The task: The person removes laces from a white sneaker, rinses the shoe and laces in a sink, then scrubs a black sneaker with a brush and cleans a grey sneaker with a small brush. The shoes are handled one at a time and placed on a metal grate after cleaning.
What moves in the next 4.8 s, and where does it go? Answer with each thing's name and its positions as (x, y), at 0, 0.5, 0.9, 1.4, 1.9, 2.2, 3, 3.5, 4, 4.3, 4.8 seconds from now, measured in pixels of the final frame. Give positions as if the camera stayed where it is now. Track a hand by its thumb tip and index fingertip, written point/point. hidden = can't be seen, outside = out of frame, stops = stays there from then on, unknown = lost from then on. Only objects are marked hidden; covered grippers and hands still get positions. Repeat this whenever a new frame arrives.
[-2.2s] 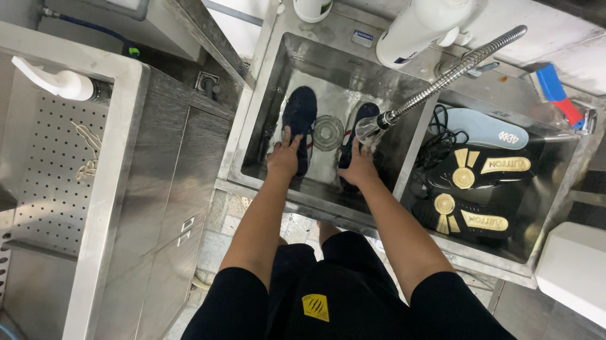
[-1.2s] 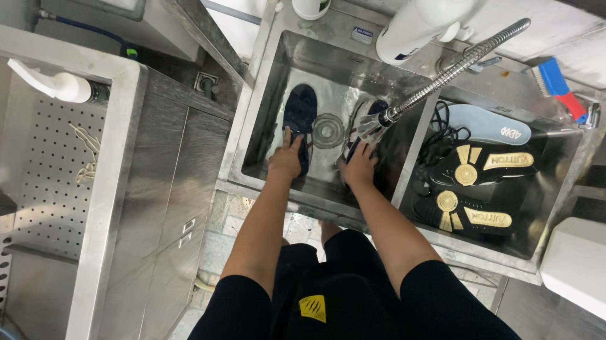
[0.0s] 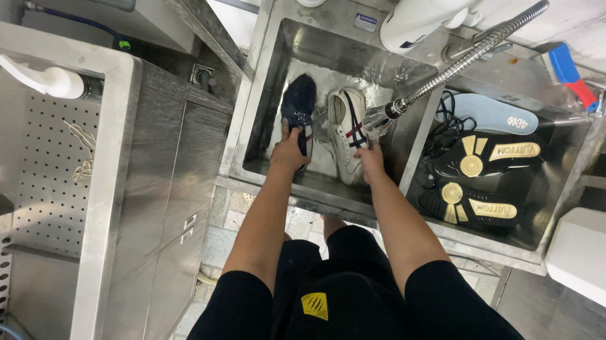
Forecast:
white sneaker with navy and red stripes: (298, 117) (299, 118) (301, 116) (297, 114) (291, 119) (282, 123) (277, 125) (258, 139) (165, 195) (142, 203) (115, 188)
white sneaker with navy and red stripes: (349, 134) (341, 131) (321, 106) stops
left hand: (307, 163)/(300, 128) (296, 146)/(286, 118) (308, 156)/(287, 122) (320, 167)/(283, 125) (282, 132)/(244, 102) (269, 126)/(237, 93) (261, 123)/(232, 93) (267, 134)/(213, 93) (177, 153)/(193, 125) (154, 166)/(170, 130) (121, 160)/(144, 115)
right hand: (357, 153)/(364, 139) (357, 148)/(371, 142) (342, 148)/(352, 134) (338, 151)/(345, 137) (336, 153)/(343, 141) (335, 156)/(344, 145) (340, 156)/(342, 143) (321, 148)/(332, 116) (244, 157)/(232, 128) (232, 168)/(187, 120) (203, 147)/(157, 107)

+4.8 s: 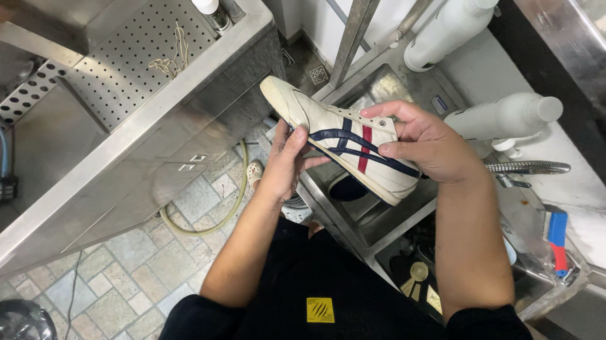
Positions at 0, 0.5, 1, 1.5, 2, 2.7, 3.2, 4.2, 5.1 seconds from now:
white sneaker with navy and red stripes: (343, 142) (355, 93) (370, 127) (373, 117) (371, 119) (370, 118) (370, 118) (378, 115) (389, 80)
white sneaker with navy and red stripes: (426, 173) (426, 173) (426, 173) (426, 173) (426, 173) (405, 122) (401, 150) (391, 158) (382, 152)
left hand: (299, 128)/(300, 111) (304, 79)/(312, 76) (296, 107)/(301, 115) (290, 122)/(291, 125) (292, 126)/(292, 129) (292, 130)/(291, 134) (299, 136)/(295, 135) (299, 141)/(297, 141) (290, 140)/(287, 142)
right hand: (381, 151)/(364, 115) (378, 112)/(373, 83) (375, 134)/(379, 123) (349, 142)/(377, 132) (352, 143)/(378, 135) (374, 159)/(397, 155) (372, 169)/(399, 168) (348, 159)/(360, 143) (369, 163)/(392, 159)

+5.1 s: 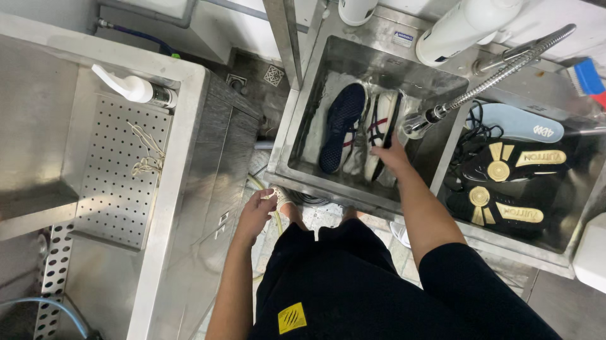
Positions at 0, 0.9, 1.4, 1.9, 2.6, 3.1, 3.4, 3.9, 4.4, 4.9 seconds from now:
white sneaker with navy and red stripes: (381, 132) (381, 135) (386, 141) (373, 139) (331, 216) (324, 223) stops
left hand: (274, 197)/(273, 191) (276, 199)/(274, 194) (277, 204)/(275, 198) (279, 206)/(281, 207) (309, 212)/(300, 191) (322, 207)/(317, 187) (323, 208)/(320, 186) (322, 211)/(319, 187) (332, 214)/(341, 189) outside/(505, 271)
right hand: (372, 152)/(396, 131) (384, 148)/(402, 129) (368, 153)/(385, 128) (359, 153)/(375, 121) (378, 202)/(381, 182) (586, 238)/(588, 213) unknown

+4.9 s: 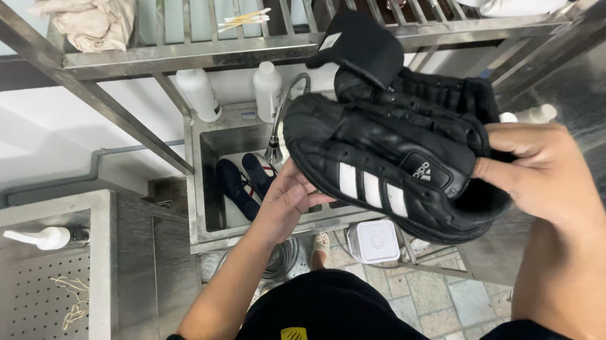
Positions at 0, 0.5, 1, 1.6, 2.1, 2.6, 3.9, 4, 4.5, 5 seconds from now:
black Adidas sneaker with white stripes: (388, 175) (373, 209) (358, 217) (353, 212) (340, 218) (335, 232) (332, 242) (331, 243) (348, 247) outside
black Adidas sneaker with tongue pulled out: (412, 99) (382, 148) (356, 154) (345, 156) (325, 167) (318, 191) (320, 202) (320, 202) (349, 202) outside
left hand: (304, 187)/(314, 149) (320, 225)/(308, 179) (310, 245)/(290, 205) (370, 241)/(352, 216) (346, 230)/(344, 201) (335, 245)/(340, 221) (334, 250)/(343, 227) (333, 248)/(342, 228) (362, 254)/(363, 237) outside
right hand: (465, 162)/(461, 141) (436, 198)/(424, 180) (418, 198)/(404, 180) (402, 193)/(390, 176) (386, 203)/(375, 189) (378, 218)/(364, 204) (375, 231)/(360, 218) (375, 232)/(360, 218) (395, 244)/(384, 229) outside

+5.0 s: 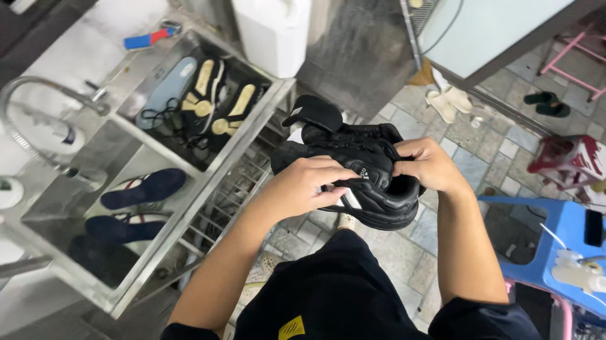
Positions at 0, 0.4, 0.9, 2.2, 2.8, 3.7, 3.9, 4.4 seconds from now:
black Adidas sneaker with white stripes: (348, 184) (465, 157) (486, 45) (464, 1) (463, 0) (462, 10) stops
black Adidas sneaker with tongue pulled out: (346, 135) (526, 93) outside outside outside stops
small white sponge: hidden outside outside outside outside (422, 42) (423, 45) (418, 53)
left hand: (346, 194)/(356, 176) (474, 157)/(482, 143) (504, 54)/(513, 38) (475, 1)/outside (456, 8)/(451, 7) (466, 15)/(464, 21) stops
right hand: (395, 172)/(384, 161) (504, 160)/(498, 152) (510, 38)/(511, 29) outside outside outside outside outside

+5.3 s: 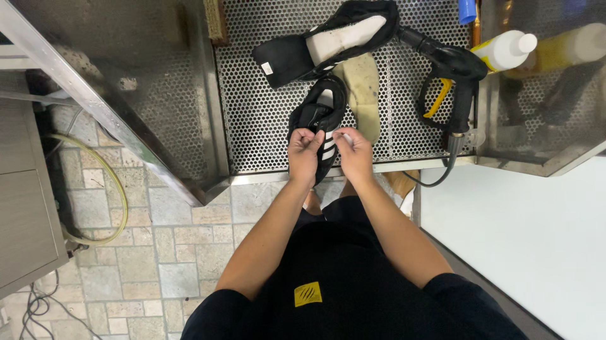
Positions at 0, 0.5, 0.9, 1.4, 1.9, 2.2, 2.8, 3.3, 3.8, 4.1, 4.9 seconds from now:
left hand: (320, 133)/(313, 136) (319, 132)/(312, 135) (316, 131)/(310, 134) (314, 130)/(309, 132) (314, 130)/(310, 132) (316, 129)/(312, 129) (323, 130)/(323, 125) (329, 126)/(327, 136) stops
right hand: (334, 136)/(332, 136) (335, 135)/(337, 134) (330, 134)/(340, 132) (325, 134)/(335, 132) (329, 132)/(336, 131) (340, 136)/(344, 125) (335, 137)/(339, 132) stops

